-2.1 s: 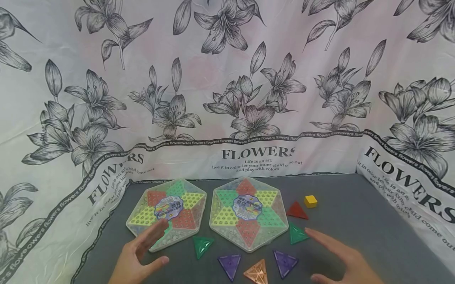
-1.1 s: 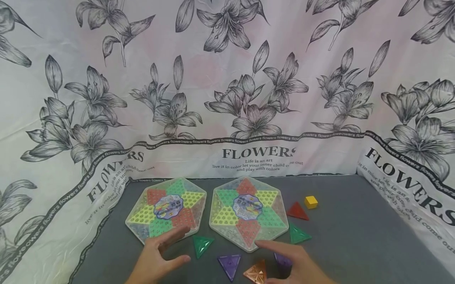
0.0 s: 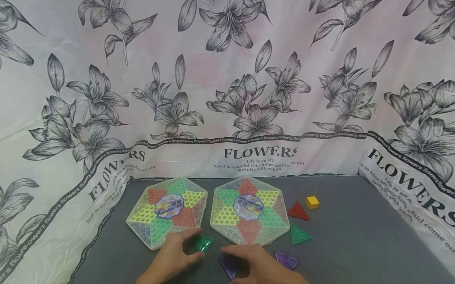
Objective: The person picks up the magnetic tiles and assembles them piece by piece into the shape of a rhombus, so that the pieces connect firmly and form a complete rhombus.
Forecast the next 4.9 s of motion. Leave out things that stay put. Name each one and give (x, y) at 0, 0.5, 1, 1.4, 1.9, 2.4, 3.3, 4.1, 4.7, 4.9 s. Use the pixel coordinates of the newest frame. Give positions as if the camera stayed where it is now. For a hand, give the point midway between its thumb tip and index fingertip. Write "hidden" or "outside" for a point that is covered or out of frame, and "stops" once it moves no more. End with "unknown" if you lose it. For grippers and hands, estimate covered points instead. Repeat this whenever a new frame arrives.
green triangular magnetic tile: (204, 244) (203, 245) (196, 253) (192, 262) (198, 272) (202, 273) (207, 270) stops
purple triangular magnetic tile: (229, 265) (228, 266) (224, 270) (220, 272) (218, 273) (216, 272) (216, 274) (219, 273) stops
left hand: (208, 240) (210, 245) (205, 251) (201, 263) (205, 270) (209, 270) (218, 269) stops
right hand: (229, 264) (229, 265) (223, 266) (222, 267) (223, 268) (222, 269) (221, 269) (246, 267) (271, 271) (270, 271)

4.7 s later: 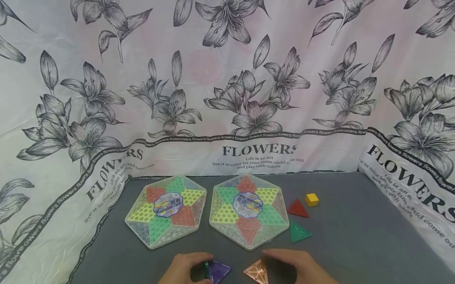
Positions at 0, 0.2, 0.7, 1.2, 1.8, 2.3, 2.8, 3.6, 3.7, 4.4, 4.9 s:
orange triangular magnetic tile: (257, 272) (257, 272) (256, 275) (242, 283) (235, 282) (228, 282) (222, 283) outside outside (218, 281) (216, 274)
right hand: (270, 268) (269, 269) (263, 271) (251, 277) (236, 281) outside outside (229, 283) (228, 282) (227, 276) (223, 268)

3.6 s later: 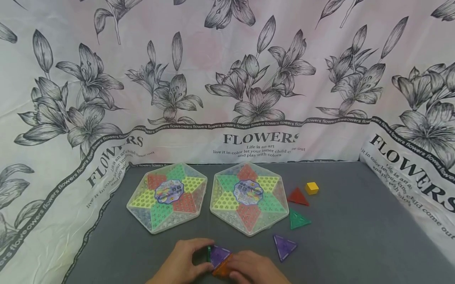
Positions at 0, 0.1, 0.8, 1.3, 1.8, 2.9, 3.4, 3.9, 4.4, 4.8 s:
green triangular magnetic tile: (209, 254) (209, 253) (210, 252) (211, 252) (211, 247) (200, 233) stops
purple triangular magnetic tile: (219, 256) (219, 254) (218, 255) hidden hidden (207, 233) stops
orange triangular magnetic tile: (223, 269) (222, 269) (220, 265) (218, 258) (217, 256) (202, 243) stops
left hand: (220, 253) (220, 253) (220, 252) (220, 251) (219, 246) (205, 235) (203, 230) (211, 225) (254, 237) (281, 243)
right hand: (230, 267) (229, 266) (227, 260) (224, 252) (224, 251) (212, 246) (216, 248) (264, 246) (298, 230) (298, 219)

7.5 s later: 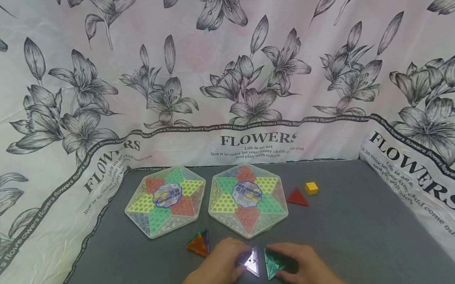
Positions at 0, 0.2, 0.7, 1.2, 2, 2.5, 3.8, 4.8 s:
purple triangular magnetic tile: (252, 263) (255, 265) (255, 266) (254, 263) (251, 267) (252, 255) (258, 254) (257, 252)
green triangular magnetic tile: (273, 263) (269, 265) (269, 265) (266, 263) (261, 268) stops
left hand: (253, 259) (255, 262) (256, 262) (254, 258) (261, 272) (257, 263) stops
right hand: (273, 259) (269, 260) (270, 261) (271, 261) (261, 263) (264, 266) (301, 204) (296, 193)

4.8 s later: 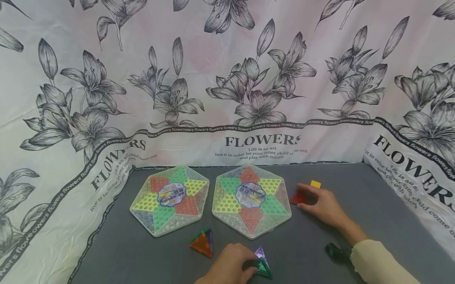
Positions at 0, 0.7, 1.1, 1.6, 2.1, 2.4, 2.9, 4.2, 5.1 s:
red triangular magnetic tile: (299, 198) (304, 210) (300, 229) (289, 248) (284, 259) (285, 258) (283, 256) (272, 259) (267, 256)
right hand: (300, 195) (303, 206) (299, 224) (288, 242) (282, 253) (285, 252) (288, 252) (278, 255) (267, 258)

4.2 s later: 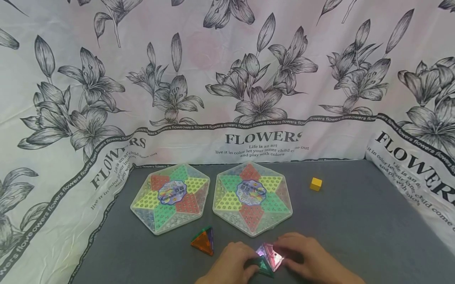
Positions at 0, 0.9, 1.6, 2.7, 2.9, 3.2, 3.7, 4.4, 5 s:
purple triangular magnetic tile: (262, 251) (259, 252) (255, 260) (264, 262) (265, 262) (266, 256) stops
green triangular magnetic tile: (264, 267) (262, 265) (263, 264) (273, 259) stops
red triangular magnetic tile: (273, 256) (269, 254) (264, 250) (269, 245) stops
left hand: (263, 263) (263, 262) (265, 262) (275, 264) (271, 261) (255, 252) (210, 235) (203, 230) (209, 237)
right hand: (279, 252) (268, 256) (268, 254) (278, 250) stops

